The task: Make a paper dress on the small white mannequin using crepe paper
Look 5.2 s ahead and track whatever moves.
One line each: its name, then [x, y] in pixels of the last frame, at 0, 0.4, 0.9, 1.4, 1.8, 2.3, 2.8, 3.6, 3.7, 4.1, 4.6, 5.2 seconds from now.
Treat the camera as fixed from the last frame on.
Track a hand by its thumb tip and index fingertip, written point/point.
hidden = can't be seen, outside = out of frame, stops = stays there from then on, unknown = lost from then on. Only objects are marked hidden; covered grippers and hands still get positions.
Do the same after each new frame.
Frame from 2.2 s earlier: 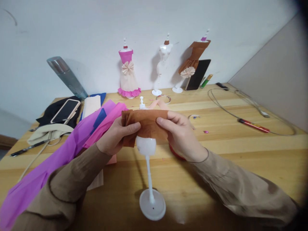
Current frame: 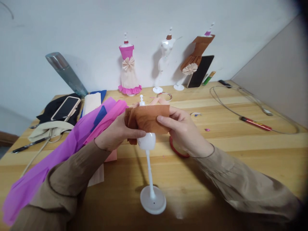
right hand: [155, 118]/[152, 114] [153, 117]/[154, 118] [155, 115]/[153, 111] [154, 114]/[152, 109] [150, 122]/[150, 122] [151, 123]/[150, 122] [151, 122]/[151, 122] [155, 113]/[156, 122] unknown

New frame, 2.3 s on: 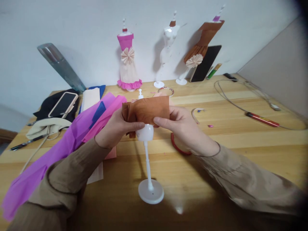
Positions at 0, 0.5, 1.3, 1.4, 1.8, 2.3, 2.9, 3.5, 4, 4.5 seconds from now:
right hand: [151, 120]/[151, 119] [152, 119]/[152, 118] [156, 109]/[157, 119] unknown

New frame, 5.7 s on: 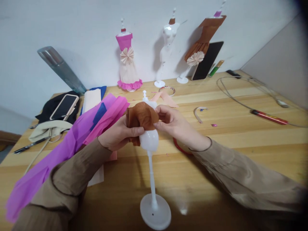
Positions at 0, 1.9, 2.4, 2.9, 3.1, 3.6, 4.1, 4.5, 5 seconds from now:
brown crepe paper: [143, 116] [143, 117] [146, 122] [145, 119] [145, 120] [145, 117] [145, 118] [146, 119] [145, 117]
right hand: [147, 125]/[153, 120] [154, 120]/[160, 117] [160, 110]/[167, 115] [160, 111]/[168, 115] [159, 111]/[167, 117] [159, 111]/[163, 114] [152, 123]/[154, 122] [151, 125]/[158, 128] [150, 121]/[159, 125]

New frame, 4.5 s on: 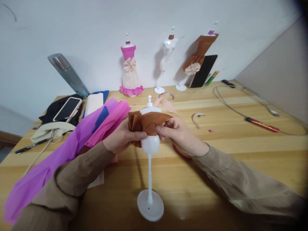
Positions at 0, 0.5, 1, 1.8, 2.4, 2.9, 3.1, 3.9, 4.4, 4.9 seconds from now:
small white mannequin on a stand: [150, 146] [150, 143] [148, 136] [150, 138] [150, 136] [150, 136] [151, 136] [155, 139] [156, 142] [155, 137]
brown crepe paper: [148, 123] [146, 120] [141, 117] [135, 121] [133, 117] [132, 117] [133, 117] [136, 118] [138, 121] [136, 119]
left hand: [152, 136]/[155, 127] [152, 133]/[150, 122] [151, 127]/[146, 116] [141, 122]/[132, 120] [136, 117]/[116, 116] [133, 114]/[115, 114] [133, 115]/[116, 113] [143, 127]/[125, 120] [146, 127]/[133, 122] [143, 125]/[125, 120]
right hand: [152, 129]/[159, 132] [151, 124]/[160, 129] [148, 128]/[150, 125] [147, 132]/[146, 127] [150, 129]/[145, 125] [150, 129]/[146, 125] [151, 129]/[147, 124] [156, 130]/[146, 129] [156, 132]/[147, 131] [153, 125]/[145, 129]

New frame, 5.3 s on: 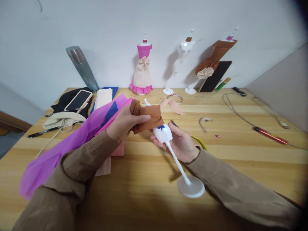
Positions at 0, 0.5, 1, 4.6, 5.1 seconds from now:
small white mannequin on a stand: [164, 135] [154, 149] [155, 157] stops
brown crepe paper: [147, 116] [139, 123] [145, 131] [152, 127] [152, 127]
scissors with red and yellow handles: [188, 136] [188, 136] [188, 136] [172, 154] [173, 153]
left hand: [156, 117]/[135, 113] [152, 116]/[147, 106] [156, 129]/[152, 119] [158, 123]/[153, 112] [158, 122]/[152, 112]
right hand: [164, 122]/[154, 126] [152, 135]/[146, 134] [154, 146]/[154, 149] [162, 158]/[168, 155] [164, 155]/[173, 156]

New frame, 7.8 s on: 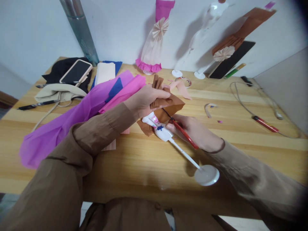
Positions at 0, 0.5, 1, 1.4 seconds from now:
brown crepe paper: [165, 104] [165, 103] [166, 102] [166, 90]
scissors with red and yellow handles: [178, 126] [180, 124] [183, 123] [185, 122]
left hand: [169, 95]/[173, 91] [169, 95]/[172, 90] [170, 94]/[171, 88] [168, 87]/[168, 79]

